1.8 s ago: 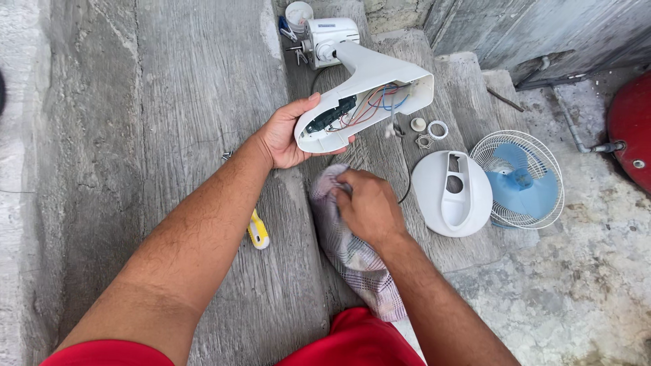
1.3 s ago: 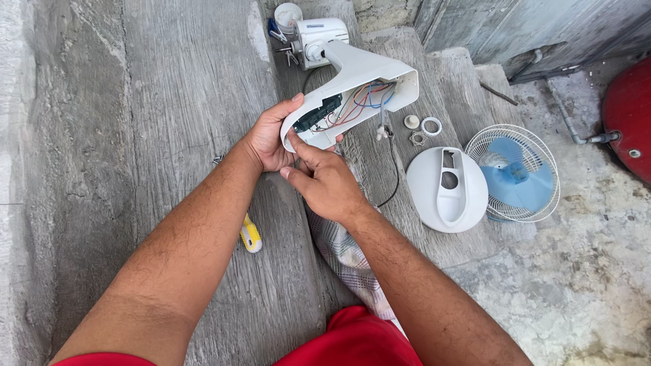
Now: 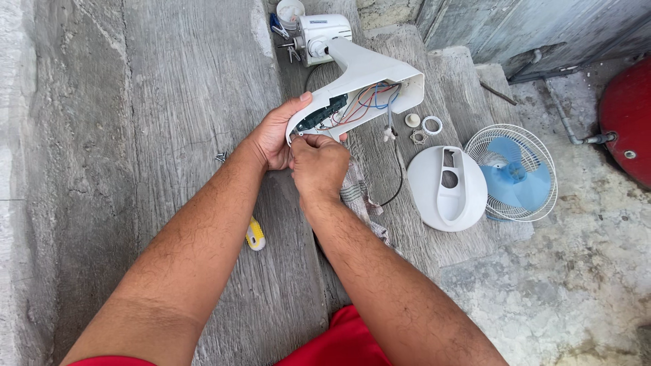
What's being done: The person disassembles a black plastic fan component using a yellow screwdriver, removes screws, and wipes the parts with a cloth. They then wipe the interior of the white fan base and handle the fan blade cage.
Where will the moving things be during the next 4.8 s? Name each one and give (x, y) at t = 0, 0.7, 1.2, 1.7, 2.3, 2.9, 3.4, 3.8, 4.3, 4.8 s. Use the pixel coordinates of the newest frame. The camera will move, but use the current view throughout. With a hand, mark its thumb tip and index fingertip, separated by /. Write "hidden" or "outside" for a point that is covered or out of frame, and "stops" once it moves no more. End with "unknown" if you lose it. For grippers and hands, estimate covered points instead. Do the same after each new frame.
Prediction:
white fan body with motor: (357, 74) (350, 74) (352, 73) (347, 72) (353, 73) (355, 76) (367, 71) (389, 75) (389, 58) (377, 57)
plaid cloth: (358, 208) (358, 208) (330, 235) (336, 245) (327, 227) (350, 253) (325, 228) (329, 219) (346, 218) (349, 214)
left hand: (305, 93)/(335, 114) (299, 91)/(332, 105) (301, 91)/(334, 105) (298, 91)/(332, 103) (309, 96)/(339, 112) (314, 100)/(338, 113) (315, 92)/(341, 107) (339, 89)/(353, 102) (344, 80)/(365, 97) (335, 79)/(360, 101)
right hand: (295, 137)/(293, 142) (340, 164)/(357, 159) (324, 161)/(325, 158) (319, 183)/(323, 192) (297, 156)/(296, 154) (310, 169)/(317, 150) (308, 164)/(322, 148) (323, 155)/(335, 140) (314, 156)/(325, 135) (313, 150)/(318, 133)

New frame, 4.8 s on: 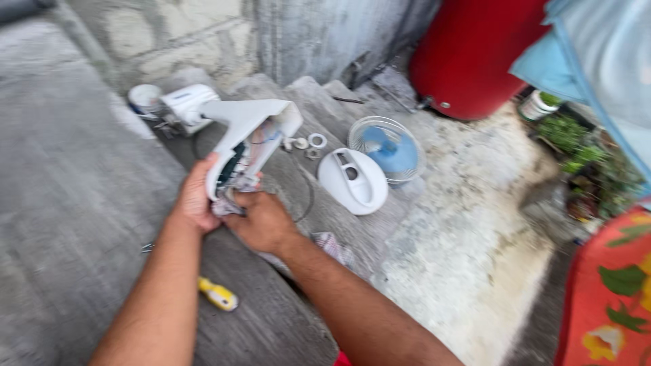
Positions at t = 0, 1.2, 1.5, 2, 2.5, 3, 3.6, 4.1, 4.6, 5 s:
white fan body with motor: (236, 120) (257, 147) (267, 143) (254, 162) (280, 131) (280, 131) (280, 131) hidden hidden hidden
plaid cloth: (295, 249) (297, 272) (302, 265) (302, 265) (302, 265) (302, 265) (302, 265) hidden hidden hidden
round white fan base: (352, 181) (352, 181) (352, 181) (352, 181) (360, 172) (356, 164) (377, 136) (478, 87) (525, 34) outside
left hand: (212, 153)/(246, 157) (240, 172)/(254, 174) (273, 182)/(278, 190) (284, 216)/(268, 209) (273, 183)/(250, 175) (290, 169)/(267, 158) (388, 145)/(378, 147) (474, 107)/(468, 104) (516, 54)/(508, 57) outside
right hand: (223, 218)/(221, 202) (265, 226)/(271, 207) (291, 224)/(291, 214) (364, 205)/(359, 202) (357, 184)/(360, 179) (347, 177)/(353, 175) (388, 154)/(388, 159) (488, 92)/(498, 79) (540, 37)/(551, 27) outside

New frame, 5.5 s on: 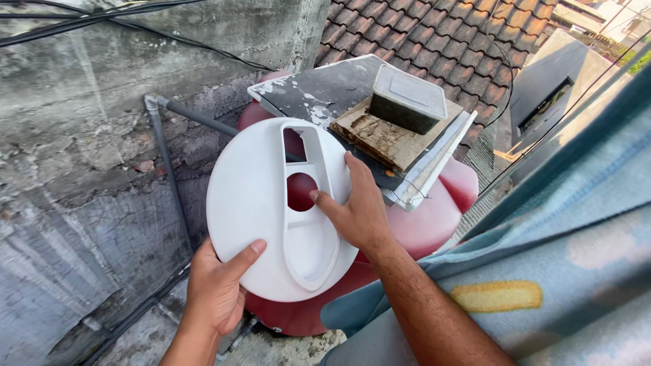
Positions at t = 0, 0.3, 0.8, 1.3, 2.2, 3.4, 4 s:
round white fan base: (287, 208) (296, 171) (328, 149) (332, 159) (370, 154) (374, 156) (364, 144)
left hand: (257, 244)/(250, 225) (287, 179)/(218, 144) (320, 143)/(269, 97) (331, 130)/(322, 89) (355, 128)/(332, 115) (367, 212)/(393, 168) (391, 221)/(397, 159)
right hand: (316, 197)/(352, 156) (323, 167)/(363, 126) (349, 160)/(395, 123) (355, 173)/(387, 128) (407, 167)/(425, 151) (408, 168)/(429, 165) (416, 156)/(438, 135)

